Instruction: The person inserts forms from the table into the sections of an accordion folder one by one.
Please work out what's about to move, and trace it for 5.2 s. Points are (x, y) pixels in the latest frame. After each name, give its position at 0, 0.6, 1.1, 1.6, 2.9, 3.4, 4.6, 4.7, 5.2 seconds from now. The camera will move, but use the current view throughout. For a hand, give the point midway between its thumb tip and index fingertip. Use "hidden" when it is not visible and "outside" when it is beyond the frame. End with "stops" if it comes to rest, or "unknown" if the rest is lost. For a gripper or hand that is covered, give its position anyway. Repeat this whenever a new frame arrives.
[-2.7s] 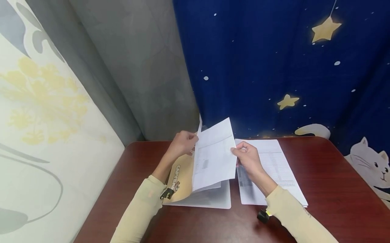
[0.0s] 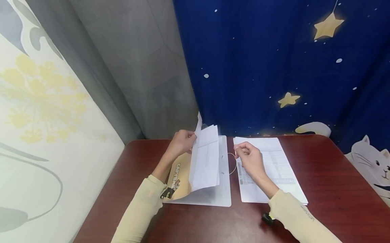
white form with printed table: (269, 169) (269, 169) (269, 169) (266, 170) (267, 168) (271, 162) (251, 157) (250, 158) (246, 154)
right hand: (232, 147) (261, 151) (282, 165) (286, 171) (287, 166) (288, 162) (268, 155) (267, 155) (266, 151)

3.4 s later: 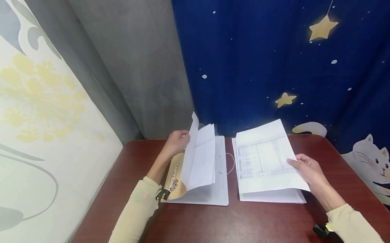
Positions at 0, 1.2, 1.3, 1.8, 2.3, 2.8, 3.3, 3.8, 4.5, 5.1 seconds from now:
white form with printed table: (268, 160) (249, 154) (248, 155) (245, 152) (242, 152) (237, 153) (230, 154) (225, 154) (221, 156) (219, 156)
right hand: (285, 161) (266, 154) (265, 154) (264, 150) (259, 149) (251, 151) (240, 153) (231, 154) (221, 158) (214, 159)

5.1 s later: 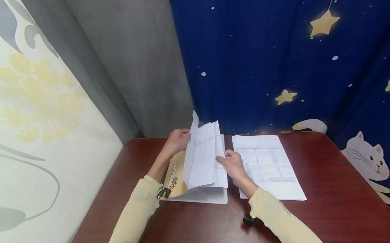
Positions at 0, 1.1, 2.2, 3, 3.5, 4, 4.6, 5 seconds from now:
right hand: (215, 158) (211, 162) (232, 154) (273, 158) (286, 160) stops

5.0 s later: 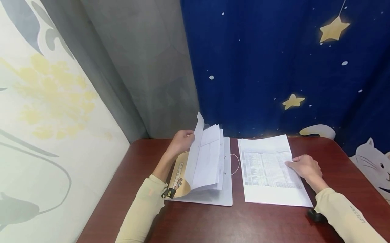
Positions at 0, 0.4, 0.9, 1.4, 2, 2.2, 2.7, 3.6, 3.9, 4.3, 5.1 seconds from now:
white form with printed table: (273, 170) (273, 170) (273, 168) (273, 159) (260, 158) (257, 159) (257, 159) (252, 162) (246, 164) (241, 163) (237, 161)
right hand: (290, 164) (290, 164) (291, 159) (289, 154) (276, 154) (273, 155) (272, 155) (267, 158) (262, 159) (256, 155) (249, 155)

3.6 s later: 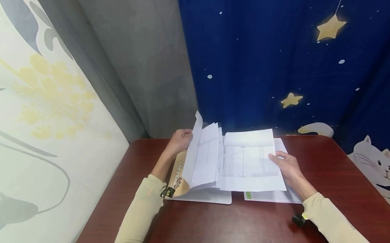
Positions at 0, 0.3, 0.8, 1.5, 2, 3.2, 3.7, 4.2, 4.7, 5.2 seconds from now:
white form with printed table: (250, 160) (245, 163) (240, 161) (236, 160) (231, 160) (225, 163) stops
right hand: (265, 156) (260, 157) (255, 153) (248, 153) (240, 154) (222, 159) stops

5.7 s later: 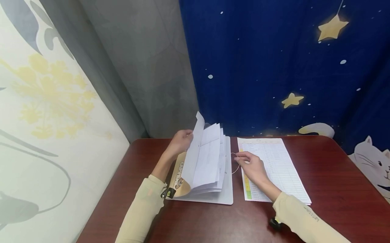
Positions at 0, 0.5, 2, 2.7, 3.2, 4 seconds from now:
right hand: (233, 156) (251, 161) (294, 176) (293, 177) (295, 171) (288, 167)

